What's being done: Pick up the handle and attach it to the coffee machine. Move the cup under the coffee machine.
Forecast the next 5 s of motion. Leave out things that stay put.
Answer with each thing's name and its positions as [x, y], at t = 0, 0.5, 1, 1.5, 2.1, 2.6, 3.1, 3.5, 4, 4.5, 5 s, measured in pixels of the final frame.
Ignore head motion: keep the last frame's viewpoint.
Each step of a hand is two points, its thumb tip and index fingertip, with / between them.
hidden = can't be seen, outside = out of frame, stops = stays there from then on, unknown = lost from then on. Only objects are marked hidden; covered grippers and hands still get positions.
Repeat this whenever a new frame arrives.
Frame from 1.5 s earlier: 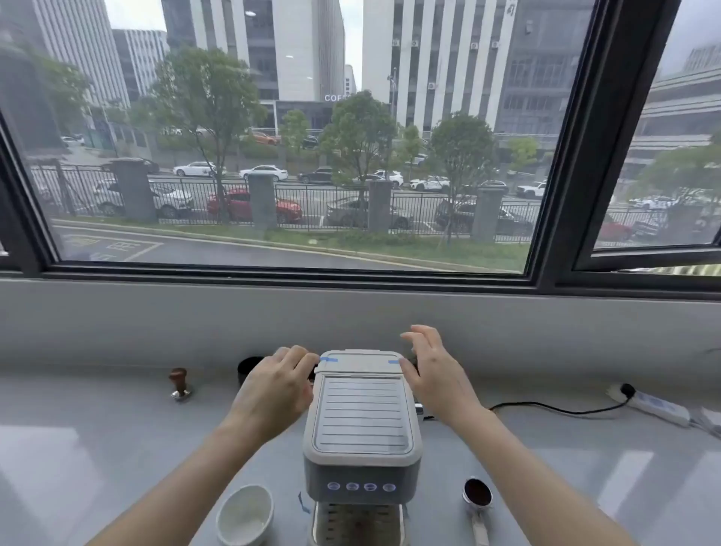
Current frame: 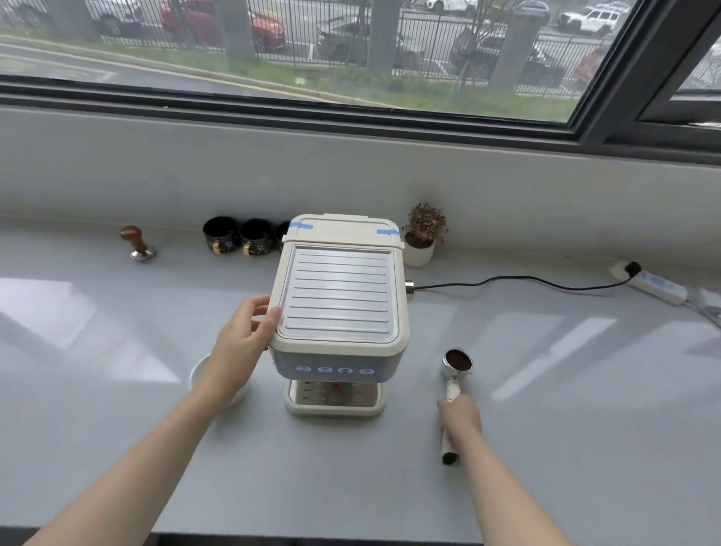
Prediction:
portafilter with cream handle: [453, 396] [430, 415] [376, 426] [315, 430] [280, 404] [277, 386] [281, 388] [306, 406] [322, 409] [332, 410] [329, 413]
left hand: [277, 307]/[284, 300] [280, 393]/[286, 386] [355, 487]/[358, 472] [304, 456]/[301, 457] [287, 414]/[281, 419] [286, 395]/[281, 399] [286, 398]/[281, 402] [314, 420]/[309, 421] [335, 435]/[324, 446] [343, 433]/[337, 446] [235, 412]/[237, 424]
right hand: [442, 405]/[448, 409] [418, 418]/[419, 422] [365, 422]/[362, 435] [410, 427]/[407, 409] [364, 270]/[379, 253] [362, 271]/[375, 250] [361, 272]/[373, 251] [362, 273]/[374, 249] [367, 274]/[378, 249] stops

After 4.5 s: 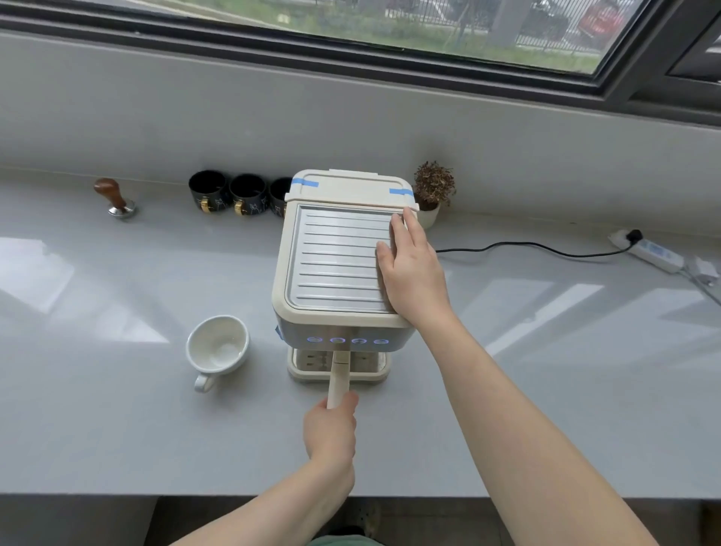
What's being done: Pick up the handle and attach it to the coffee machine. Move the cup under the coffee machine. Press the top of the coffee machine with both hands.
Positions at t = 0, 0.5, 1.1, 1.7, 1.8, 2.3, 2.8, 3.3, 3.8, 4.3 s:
white cup: [219, 347] [219, 347] [226, 349] [327, 354] [333, 354] [343, 353] [342, 368] stops
left hand: [351, 400]/[347, 413] [239, 380]/[240, 392] [207, 377]/[217, 395] [298, 365]/[297, 388] [304, 360]/[302, 383] [311, 352]/[312, 371] [314, 354]/[287, 278] [319, 348]/[295, 284] stops
right hand: [383, 240]/[395, 211] [383, 240]/[396, 212] [381, 241]/[393, 214] [382, 241]/[395, 215] [383, 241]/[395, 215] [384, 240]/[396, 212] [391, 292]/[387, 272] [354, 337]/[392, 298] [356, 338]/[393, 299] [357, 347]/[390, 300]

